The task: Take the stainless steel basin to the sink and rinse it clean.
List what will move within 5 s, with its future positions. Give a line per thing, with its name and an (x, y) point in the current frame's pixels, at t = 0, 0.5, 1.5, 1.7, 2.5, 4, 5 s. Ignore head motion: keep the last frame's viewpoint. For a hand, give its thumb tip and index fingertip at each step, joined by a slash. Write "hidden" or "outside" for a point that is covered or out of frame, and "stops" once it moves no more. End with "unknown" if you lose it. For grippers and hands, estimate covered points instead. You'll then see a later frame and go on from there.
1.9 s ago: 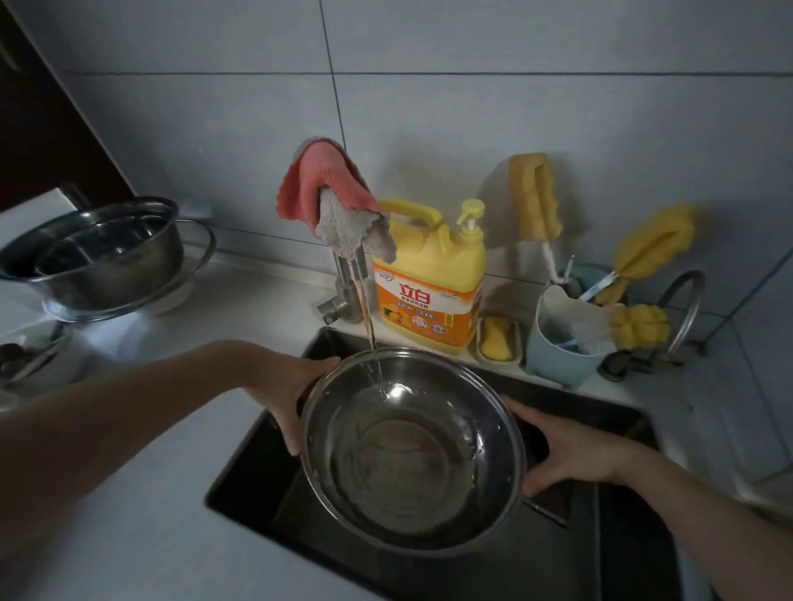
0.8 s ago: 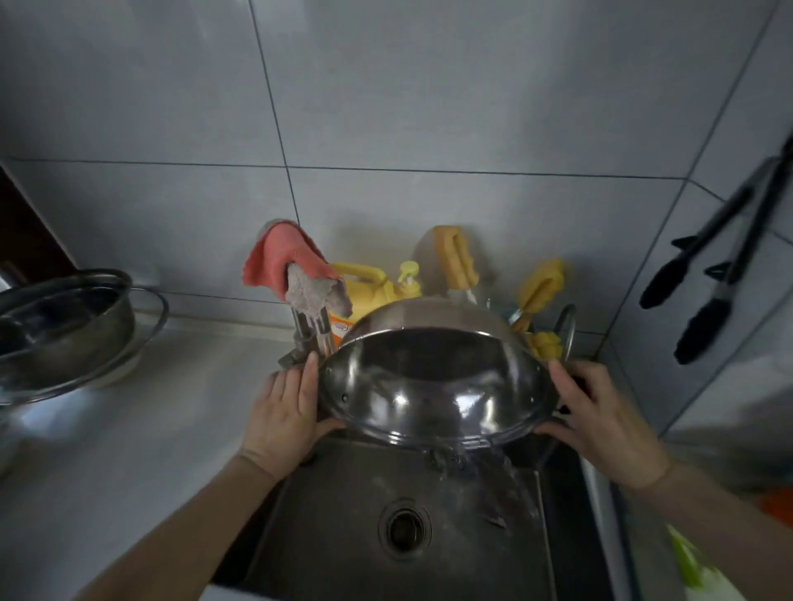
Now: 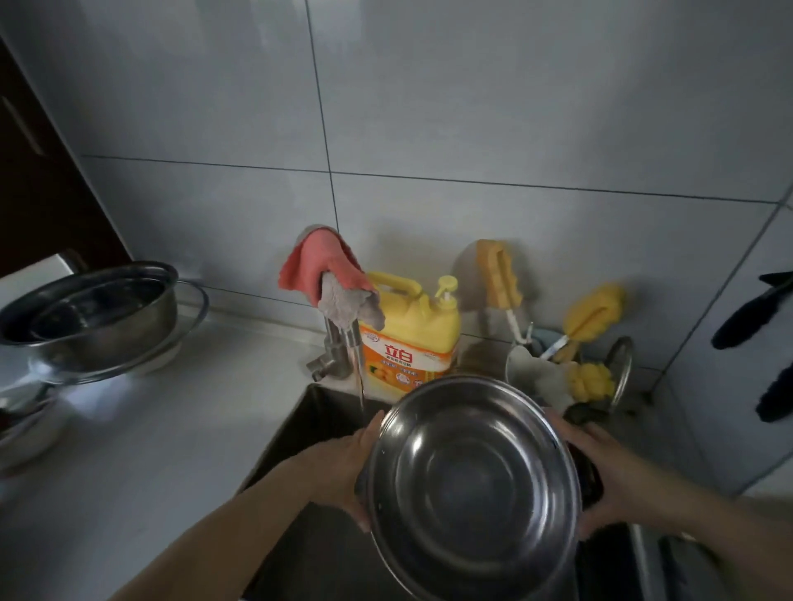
stainless steel basin with black handles: (473, 489) (364, 486) (467, 434) (494, 402) (477, 485) (462, 431) (377, 452)
left hand: (374, 531)/(401, 409) (258, 513)/(314, 404) (367, 469)/(351, 379) (385, 419)/(360, 357) (384, 523)/(392, 405) (363, 453)/(344, 394) (293, 489)/(265, 429)
right hand: (570, 544)/(546, 404) (461, 515)/(439, 406) (566, 503)/(570, 407) (594, 466)/(629, 406) (576, 543)/(547, 408) (571, 498)/(585, 410) (482, 513)/(461, 411)

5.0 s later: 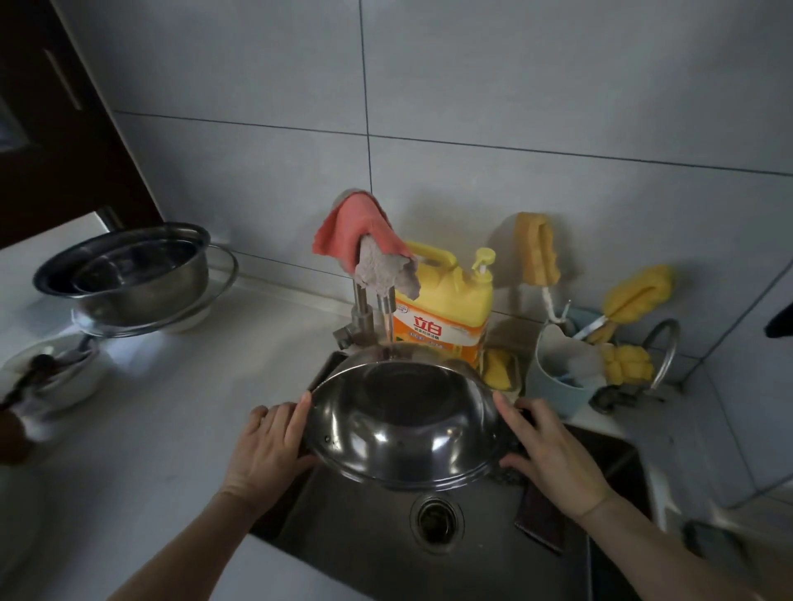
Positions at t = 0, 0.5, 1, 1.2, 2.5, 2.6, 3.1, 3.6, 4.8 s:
stainless steel basin with black handles: (405, 419) (381, 401) (427, 398) (428, 399) (482, 421) (476, 416) (394, 397) (379, 394) (371, 400)
left hand: (322, 448)/(296, 389) (309, 428)/(280, 377) (350, 415)/(330, 363) (350, 418)/(332, 365) (388, 435)/(377, 375) (384, 432)/(373, 370) (315, 428)/(297, 367) (306, 421)/(276, 370) (299, 427)/(272, 376)
right hand: (506, 484)/(494, 384) (470, 449)/(457, 360) (513, 466)/(502, 362) (516, 468)/(505, 363) (575, 463)/(577, 400) (560, 456)/(572, 389) (486, 461)/(474, 355) (471, 449)/(456, 352) (463, 450)/(451, 359)

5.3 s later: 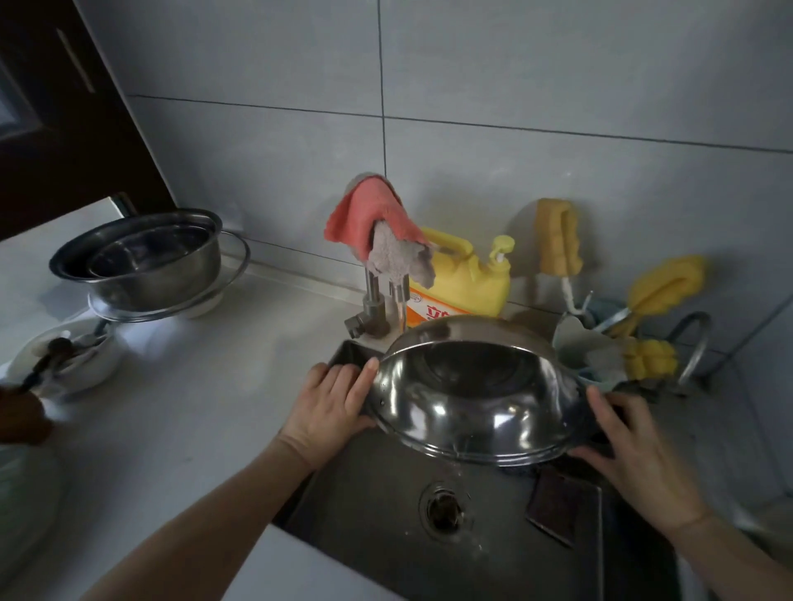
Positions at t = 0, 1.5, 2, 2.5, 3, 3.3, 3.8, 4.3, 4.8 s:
stainless steel basin with black handles: (477, 392) (467, 462) (399, 431) (415, 425) (469, 440) (496, 433) (526, 370) (560, 298) (565, 433)
left hand: (385, 404)/(368, 349) (345, 458)/(400, 379) (289, 438)/(339, 362) (301, 428)/(356, 340) (380, 455)/(391, 353) (396, 443)/(399, 355) (395, 369)/(377, 282) (366, 307)/(333, 205) (426, 438)/(433, 330)
right hand: (574, 460)/(583, 367) (586, 493)/(531, 379) (511, 450)/(463, 373) (516, 478)/(487, 369) (550, 512)/(562, 389) (590, 511)/(617, 409) (651, 478)/(725, 385) (733, 447)/outside (702, 543)/(762, 429)

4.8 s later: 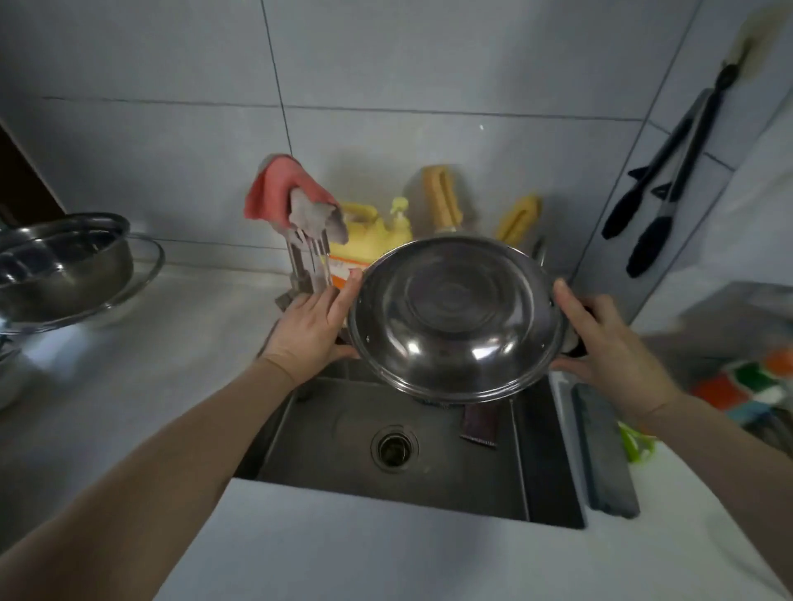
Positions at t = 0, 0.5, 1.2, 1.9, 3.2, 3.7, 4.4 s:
stainless steel basin with black handles: (456, 318) (447, 403) (431, 457) (434, 462) (435, 460) (434, 459) (429, 436)
left hand: (361, 358)/(351, 262) (376, 435)/(374, 354) (358, 474)/(382, 404) (296, 331)/(291, 337) (375, 478)/(372, 410) (377, 486)/(380, 411) (368, 469)/(369, 390)
right hand: (551, 373)/(557, 275) (517, 437)/(512, 359) (493, 474)/(474, 402) (499, 481)/(482, 408) (497, 482)/(480, 409) (498, 487)/(479, 408) (493, 469)/(476, 384)

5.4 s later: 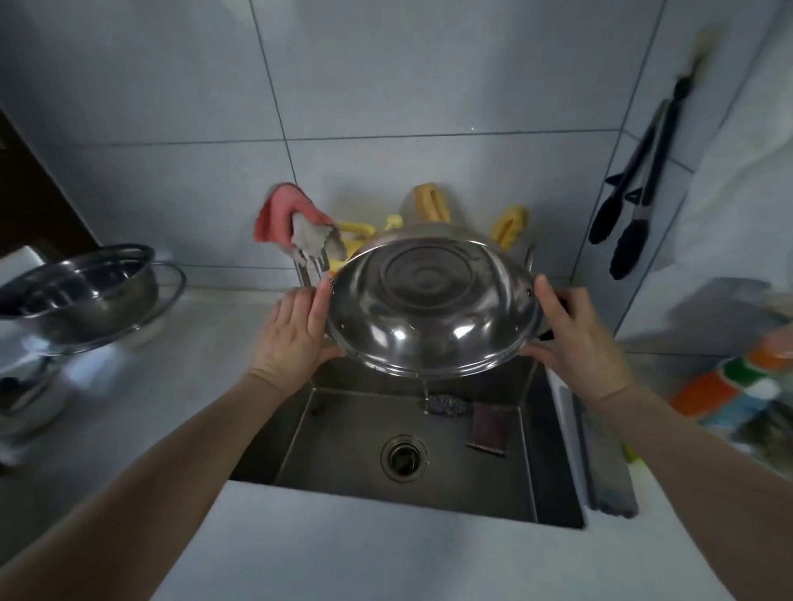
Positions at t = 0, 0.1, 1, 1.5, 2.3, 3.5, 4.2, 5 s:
stainless steel basin with black handles: (432, 301) (433, 279) (460, 289) (488, 348) hidden hidden hidden hidden
left hand: (349, 353)/(318, 276) (348, 334)/(311, 257) (385, 341)/(388, 216) (392, 372)/(437, 256) unknown
right hand: (520, 355)/(533, 268) (526, 338)/(545, 248) (562, 316)/(544, 198) (615, 379)/(571, 270) unknown

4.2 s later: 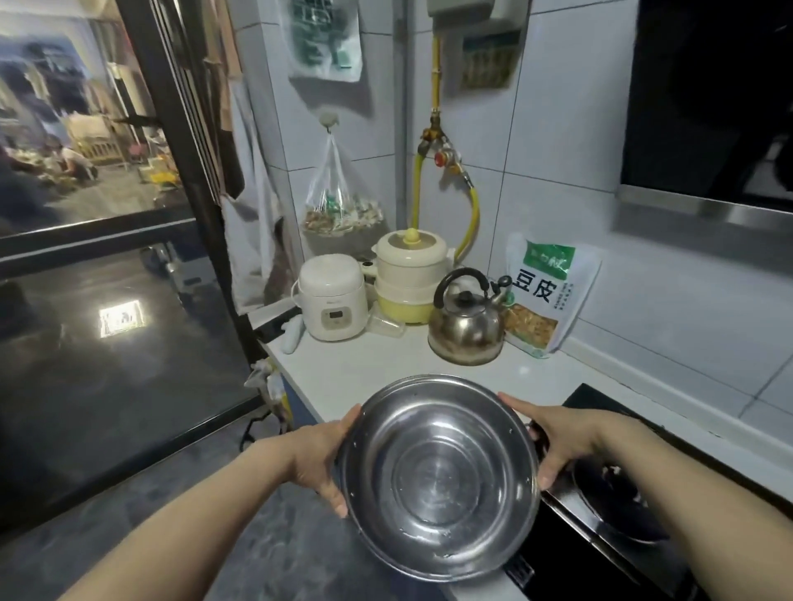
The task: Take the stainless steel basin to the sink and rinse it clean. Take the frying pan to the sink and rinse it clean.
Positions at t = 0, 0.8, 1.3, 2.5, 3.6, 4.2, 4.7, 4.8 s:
stainless steel basin with black handles: (440, 477) (435, 415) (442, 406) (460, 418) hidden hidden hidden hidden
left hand: (351, 517)/(374, 398) (371, 446)/(394, 374) (382, 430)/(392, 368) (709, 586)/(720, 477) unknown
right hand: (542, 494)/(499, 388) (518, 446)/(492, 380) (512, 440)/(500, 385) outside unknown

